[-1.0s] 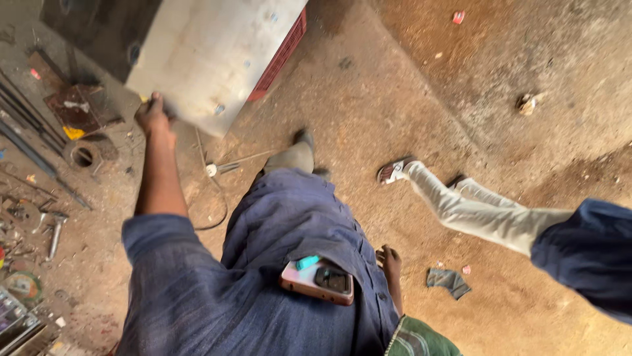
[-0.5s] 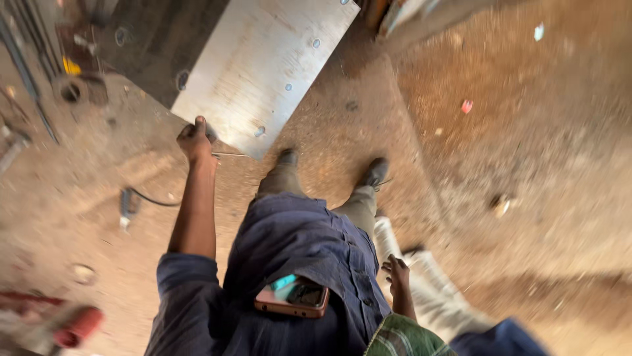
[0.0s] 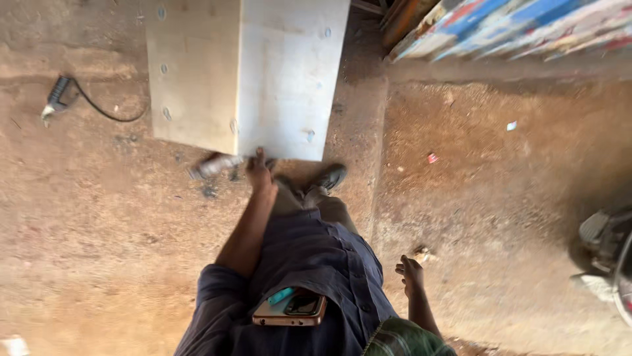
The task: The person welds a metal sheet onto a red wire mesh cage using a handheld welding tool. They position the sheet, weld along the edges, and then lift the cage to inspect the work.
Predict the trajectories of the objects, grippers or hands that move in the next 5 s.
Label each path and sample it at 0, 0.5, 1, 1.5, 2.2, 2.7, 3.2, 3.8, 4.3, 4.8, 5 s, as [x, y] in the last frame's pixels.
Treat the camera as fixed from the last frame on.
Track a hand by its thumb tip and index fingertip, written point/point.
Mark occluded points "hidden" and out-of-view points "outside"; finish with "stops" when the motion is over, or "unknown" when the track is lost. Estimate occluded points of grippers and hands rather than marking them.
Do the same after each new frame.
red wire mesh cage with sheet metal roof: [242, 74] [253, 118] [283, 128] [306, 142] [309, 125] [309, 125] [309, 125] [309, 125] [309, 125] [289, 170] [278, 173]
left hand: [261, 146]/[265, 152] [265, 160]/[267, 166] [275, 189]/[280, 195] [289, 202]/[295, 205] [273, 322]/[274, 321] outside outside outside outside [166, 237]/[166, 234] [178, 228]/[182, 229]
right hand: [400, 248]/[398, 252] [413, 253]/[413, 256] [434, 247]/[437, 248] [446, 245]/[451, 246] [415, 258]/[415, 254] [314, 269]/[315, 264] [282, 228]/[280, 230] [234, 252]/[238, 250] [269, 232]/[268, 232] [292, 226]/[287, 224] [301, 230]/[298, 227]

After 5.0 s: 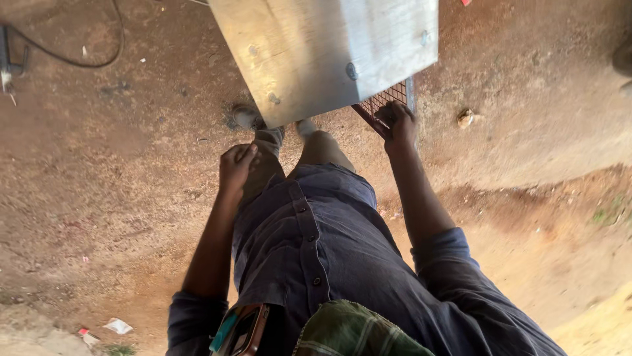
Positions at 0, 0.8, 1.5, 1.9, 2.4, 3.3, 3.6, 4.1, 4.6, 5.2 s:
red wire mesh cage with sheet metal roof: [336, 54] [327, 30] [326, 36] [337, 63] stops
left hand: [254, 148]/[255, 149] [261, 127]/[264, 123] [271, 139]/[276, 139] [279, 161]/[283, 161] [266, 173]/[266, 170] outside outside outside outside outside
right hand: [395, 106]/[389, 105] [433, 60]/[429, 53] [439, 77]/[437, 84] [433, 110]/[430, 110] [457, 119]/[451, 112] [249, 163]/[244, 161] [243, 189]/[238, 180] [214, 157]/[214, 148] [171, 144]/[172, 136] outside

